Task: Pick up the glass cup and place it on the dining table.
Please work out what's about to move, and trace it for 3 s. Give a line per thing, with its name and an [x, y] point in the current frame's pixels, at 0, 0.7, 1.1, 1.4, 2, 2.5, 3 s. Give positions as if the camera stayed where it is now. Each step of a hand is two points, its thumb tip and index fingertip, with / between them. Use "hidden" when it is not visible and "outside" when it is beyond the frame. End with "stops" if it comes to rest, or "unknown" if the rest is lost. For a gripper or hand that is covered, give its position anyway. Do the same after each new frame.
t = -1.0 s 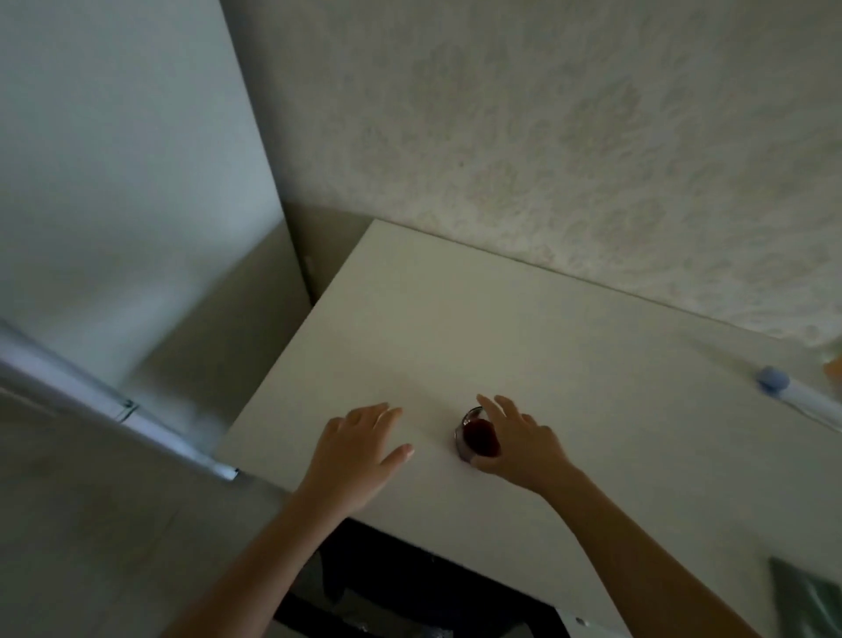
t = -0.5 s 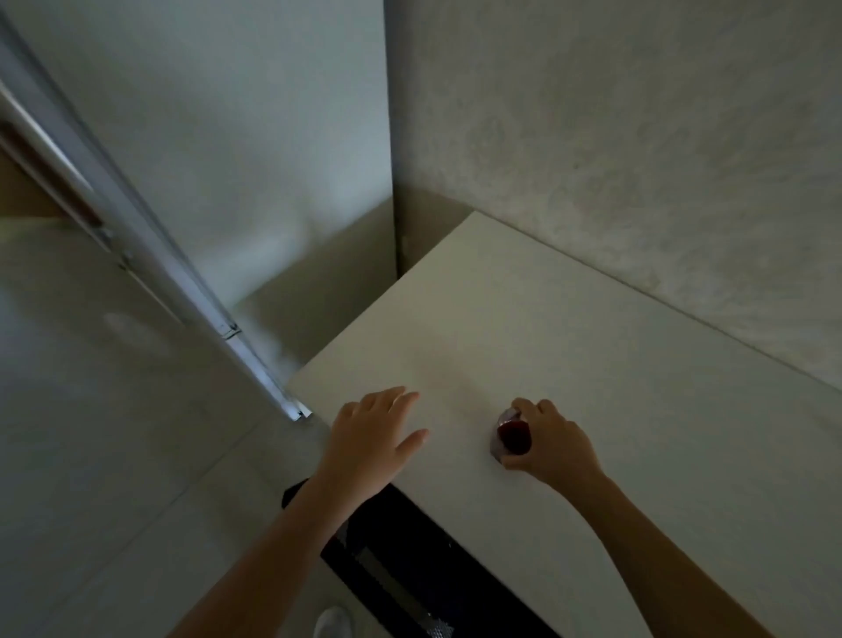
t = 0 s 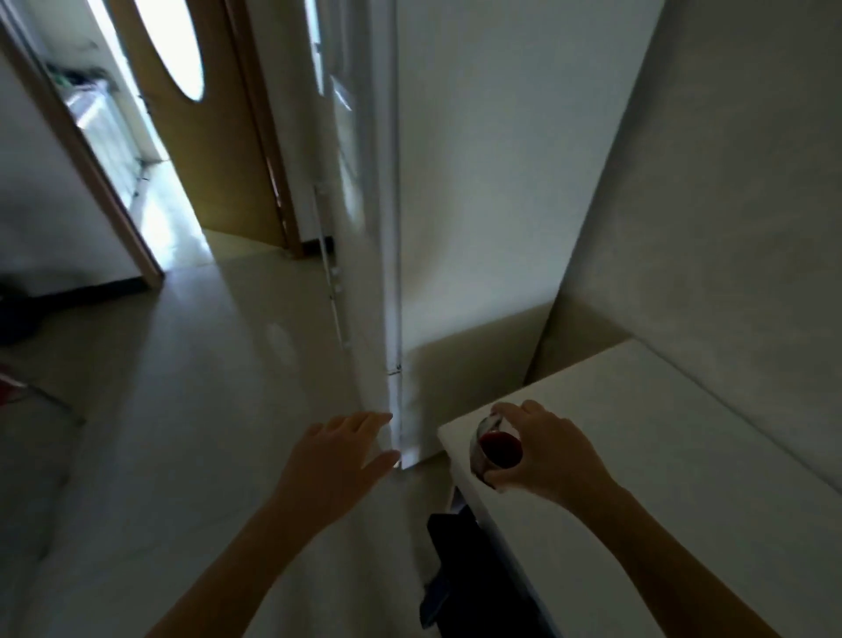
glass cup with dark red drink: [495, 450] outside outside outside outside outside outside
left hand: [396, 451]/[388, 423] outside outside outside outside outside outside
right hand: [481, 481]/[490, 408] outside outside outside outside outside outside

